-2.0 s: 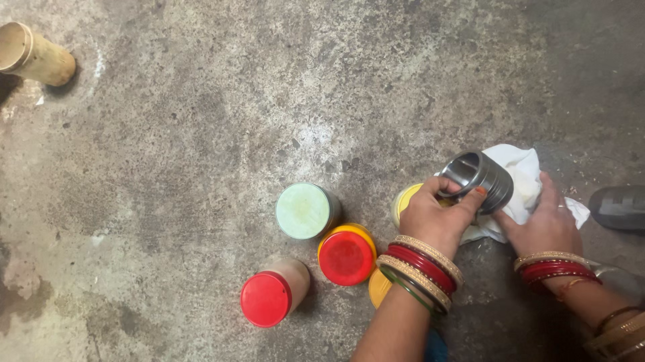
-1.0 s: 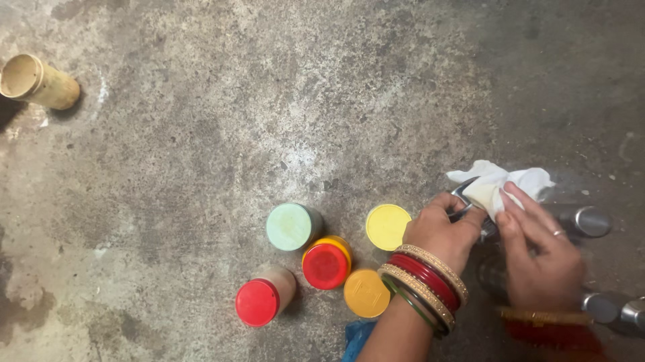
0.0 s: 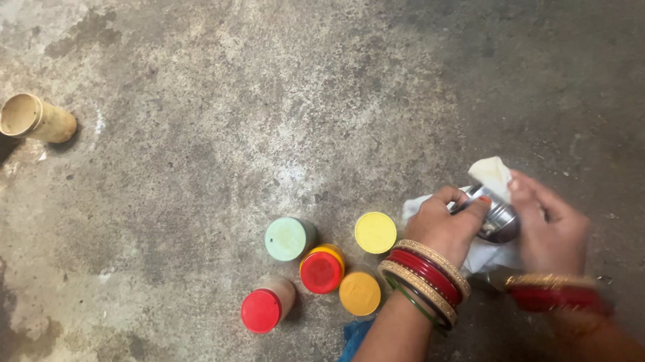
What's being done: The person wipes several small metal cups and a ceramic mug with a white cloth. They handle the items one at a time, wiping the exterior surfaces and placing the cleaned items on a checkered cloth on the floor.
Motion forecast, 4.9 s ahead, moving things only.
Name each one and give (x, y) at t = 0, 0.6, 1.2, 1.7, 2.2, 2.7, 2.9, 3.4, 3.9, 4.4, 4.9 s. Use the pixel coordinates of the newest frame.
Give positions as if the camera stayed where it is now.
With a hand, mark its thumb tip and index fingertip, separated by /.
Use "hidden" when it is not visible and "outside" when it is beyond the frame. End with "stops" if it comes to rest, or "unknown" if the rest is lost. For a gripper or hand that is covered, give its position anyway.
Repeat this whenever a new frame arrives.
steel cup with handle: (492, 214) (516, 213) (498, 213) (489, 210) (498, 211) (508, 209) (494, 207) (501, 209) (535, 202) (597, 212) outside
white cloth: (488, 206) (488, 240) (512, 185) (504, 188) (519, 188) (512, 191) (514, 177) (431, 233) stops
left hand: (487, 201)/(472, 209) (508, 212)/(491, 215) (474, 208)/(467, 192) (501, 202)/(474, 204) (511, 199)/(492, 198) (505, 198)/(482, 196) (508, 193)/(492, 192) (494, 194)/(483, 210) (509, 172)/(511, 213) (559, 176)/(540, 195) outside/(635, 178)
right hand: (517, 185)/(512, 176) (542, 182)/(507, 180) (541, 196)/(540, 177) (538, 204)/(525, 186) (534, 211)/(539, 182) (554, 192)/(536, 178) (533, 201)/(533, 176) (547, 193)/(530, 184) (595, 196)/(554, 182) outside/(620, 208) outside

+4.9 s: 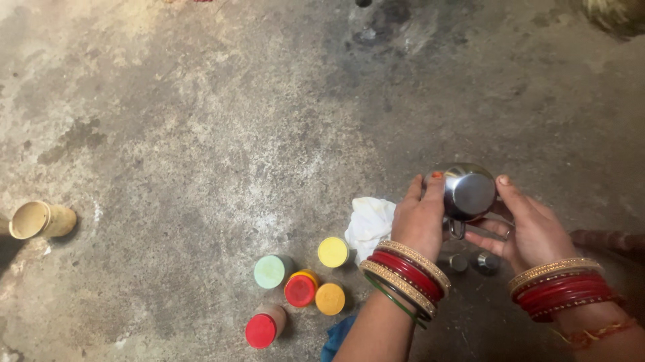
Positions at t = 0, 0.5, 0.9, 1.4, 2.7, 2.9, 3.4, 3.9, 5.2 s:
steel cup with handle: (466, 191) (543, 196) outside outside outside outside outside outside outside
left hand: (435, 172)/(419, 176) (501, 170)/(480, 170) (625, 198)/(589, 198) unknown
right hand: (506, 179)/(480, 190) (618, 184)/(559, 193) outside unknown

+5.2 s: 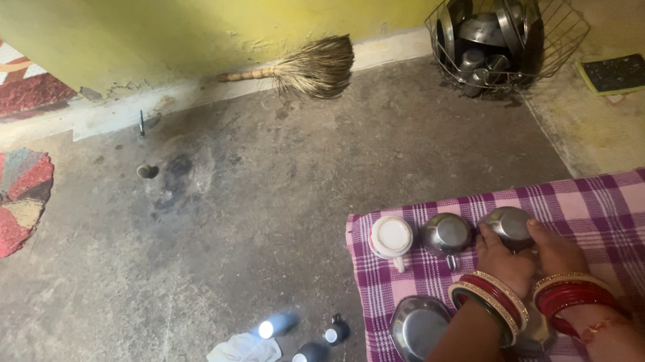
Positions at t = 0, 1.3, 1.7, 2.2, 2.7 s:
steel cup with handle: (507, 228) (492, 229) stops
left hand: (531, 248)/(475, 224) (526, 244)/(477, 218) (512, 291)/(459, 245) outside/(419, 302) outside
right hand: (534, 221)/(528, 233) (547, 250)/(544, 238) (536, 300)/(535, 273) outside/(502, 343) outside

